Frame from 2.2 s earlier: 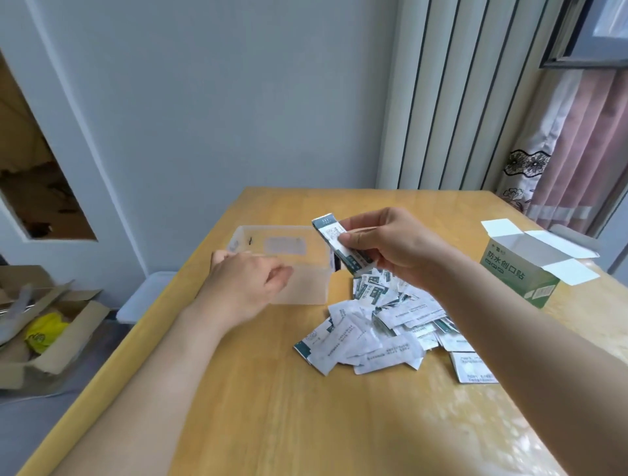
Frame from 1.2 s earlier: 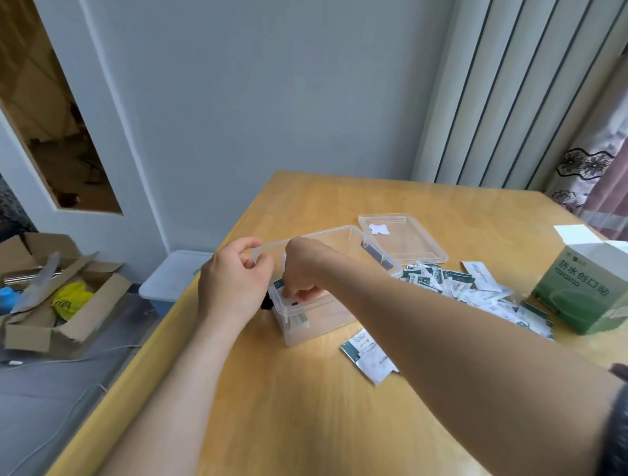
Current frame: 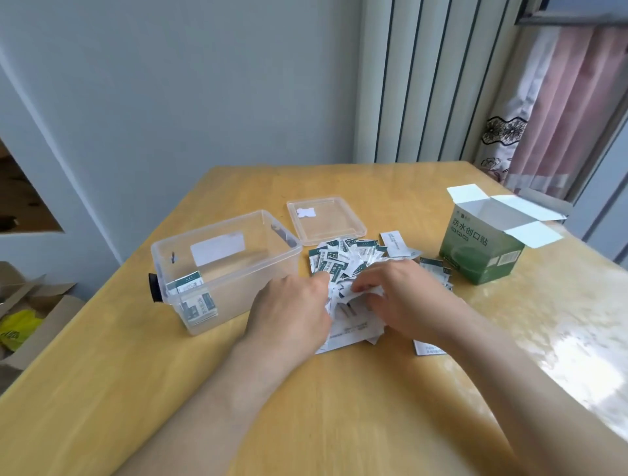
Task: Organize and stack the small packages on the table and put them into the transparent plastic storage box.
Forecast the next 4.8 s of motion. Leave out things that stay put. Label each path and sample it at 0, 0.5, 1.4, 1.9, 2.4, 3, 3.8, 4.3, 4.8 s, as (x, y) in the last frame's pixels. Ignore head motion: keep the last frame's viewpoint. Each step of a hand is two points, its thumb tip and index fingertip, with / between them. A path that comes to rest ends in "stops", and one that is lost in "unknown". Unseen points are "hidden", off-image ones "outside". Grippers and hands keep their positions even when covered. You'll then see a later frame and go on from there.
stack of green and white bandage packets: (355, 292) (373, 258) (325, 273) (323, 269) (309, 279) (369, 241) (345, 264) (333, 262) (336, 271)
left hand: (323, 296)/(321, 279) (305, 260)/(319, 246) (316, 229)/(312, 231) (306, 229)/(305, 235) (277, 220)/(275, 225) (334, 271)/(341, 261) (331, 278)/(332, 251) (327, 266)/(338, 231) (335, 251)/(327, 229)
right hand: (368, 291)/(346, 285) (372, 252)/(362, 245) (317, 296)/(308, 292) (335, 258)/(291, 285) (308, 297)/(293, 302) (375, 246)/(358, 255) (365, 261)/(356, 257) (338, 266)/(315, 264) (339, 252)/(310, 268)

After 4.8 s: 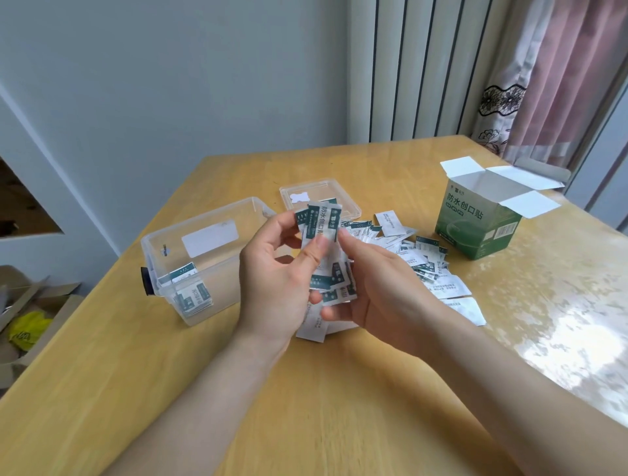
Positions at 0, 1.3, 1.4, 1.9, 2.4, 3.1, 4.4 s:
stack of green and white bandage packets: (326, 253) (332, 260) (329, 260) (336, 258) (329, 269) (325, 277) (336, 255)
left hand: (323, 233)/(315, 211) (370, 310)/(357, 220) (364, 303)/(350, 225) (346, 238)/(349, 234) (325, 221)/(314, 243) (341, 238)/(327, 263) (306, 251)/(307, 214)
right hand: (327, 234)/(299, 252) (322, 278)/(311, 284) (319, 266)/(306, 279) (350, 263)/(341, 260) (337, 278)/(304, 258) (321, 314)/(338, 298) (334, 266)/(354, 251)

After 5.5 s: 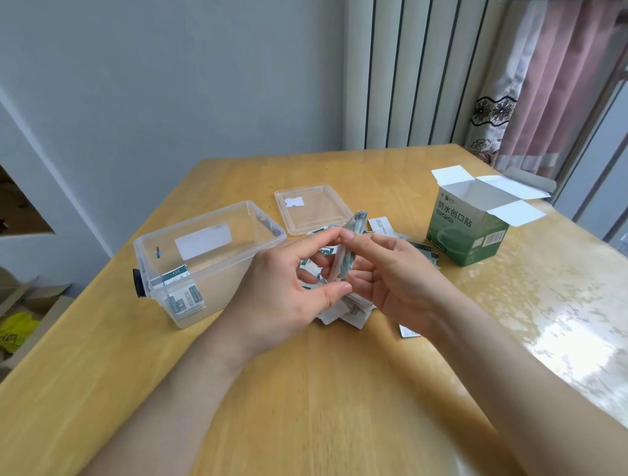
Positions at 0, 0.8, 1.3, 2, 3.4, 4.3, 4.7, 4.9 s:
stack of green and white bandage packets: (346, 250) (328, 268) (319, 271) (324, 274) (189, 255) (165, 212) (178, 231) (190, 249)
left hand: (350, 285)/(355, 228) (368, 320)/(347, 207) (363, 311)/(347, 250) (314, 270)/(322, 260) (232, 158)/(208, 214) (181, 192)/(183, 182) (190, 210)/(190, 201) (158, 202)/(160, 198)
right hand: (337, 234)/(336, 249) (317, 278)/(331, 277) (316, 290)/(324, 283) (328, 281)/(340, 270) (216, 248)/(242, 255) (157, 217)/(180, 203) (176, 242)/(193, 236) (194, 264)/(214, 254)

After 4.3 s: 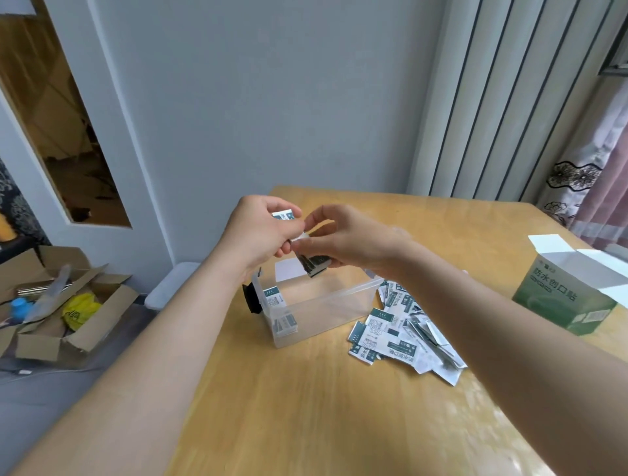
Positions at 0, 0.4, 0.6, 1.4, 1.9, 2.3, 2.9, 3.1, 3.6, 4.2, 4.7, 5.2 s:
stack of green and white bandage packets: (303, 245) (301, 261) (304, 277) (280, 299) stops
stack of green and white bandage packets: hidden hidden hidden hidden hidden hidden hidden (458, 324) (461, 329) (468, 300) (449, 316) (450, 327)
left hand: (301, 225)/(303, 216) (300, 240)/(300, 232) (276, 230)/(274, 225) (258, 254)/(259, 244) (293, 255)/(294, 269) (349, 320)/(299, 324) (417, 292)/(410, 279) (449, 330)/(428, 313) (457, 325)/(450, 317) (409, 283)/(417, 268) (430, 291)/(427, 289) (437, 305)/(435, 316)
right hand: (287, 246)/(301, 235) (288, 268)/(298, 264) (295, 289)/(309, 282) (270, 292)/(285, 289) (304, 270)/(300, 279) (344, 258)/(322, 258) (430, 300)/(412, 287) (466, 337)/(443, 309) (470, 331)/(455, 332) (492, 289)/(486, 278) (462, 323)/(449, 306) (472, 309)/(453, 317)

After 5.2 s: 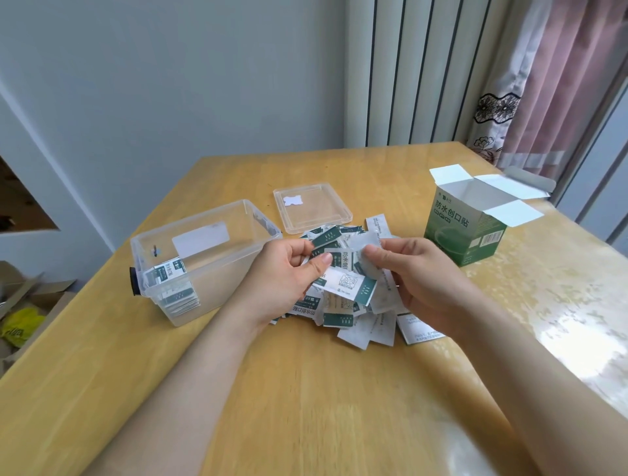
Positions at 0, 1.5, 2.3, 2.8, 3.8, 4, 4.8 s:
stack of green and white bandage packets: (345, 273) (351, 281) (349, 281) (344, 275) (358, 304) (359, 271) (382, 260)
left hand: (331, 254)/(331, 265) (340, 270)/(334, 279) (339, 268)/(337, 275) (338, 264)/(332, 273) (343, 250)/(345, 249) (344, 238)/(346, 230) (414, 305)/(384, 209)
right hand: (363, 251)/(348, 263) (390, 217)/(393, 221) (380, 250)/(372, 262) (365, 239)/(356, 226) (336, 270)/(327, 281) (352, 246)/(348, 239) (380, 228)/(347, 229)

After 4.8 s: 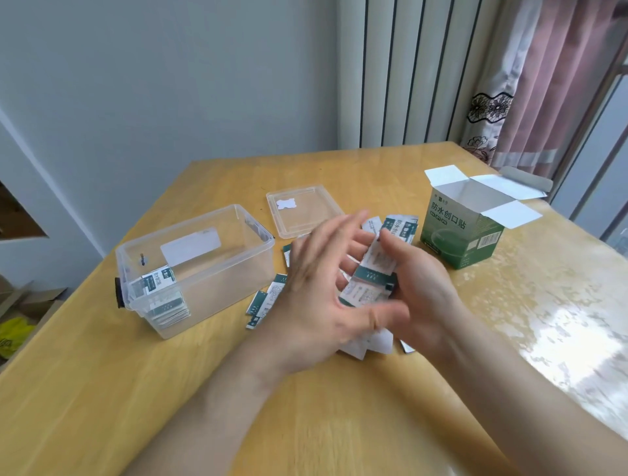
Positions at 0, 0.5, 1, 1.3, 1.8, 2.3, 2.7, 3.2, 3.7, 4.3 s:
stack of green and white bandage packets: (379, 265) (368, 299) (373, 300) (371, 280) (384, 262) (383, 272) (372, 283) (357, 296) (368, 281) (351, 291)
left hand: (413, 313)/(380, 213) (395, 358)/(391, 223) (387, 345)/(377, 249) (314, 270)/(331, 251) (307, 313)/(323, 288) (303, 330)/(309, 314) (307, 312)/(308, 310) (345, 263)/(331, 241) (398, 325)/(368, 217) (351, 267)/(359, 257)
right hand: (376, 232)/(341, 233) (334, 287)/(335, 284) (335, 287)/(328, 277) (355, 288)/(328, 269) (373, 278)/(359, 264) (361, 250)/(349, 245) (346, 249)/(328, 255) (334, 245)/(312, 268) (339, 283)/(347, 280) (333, 252)/(313, 278)

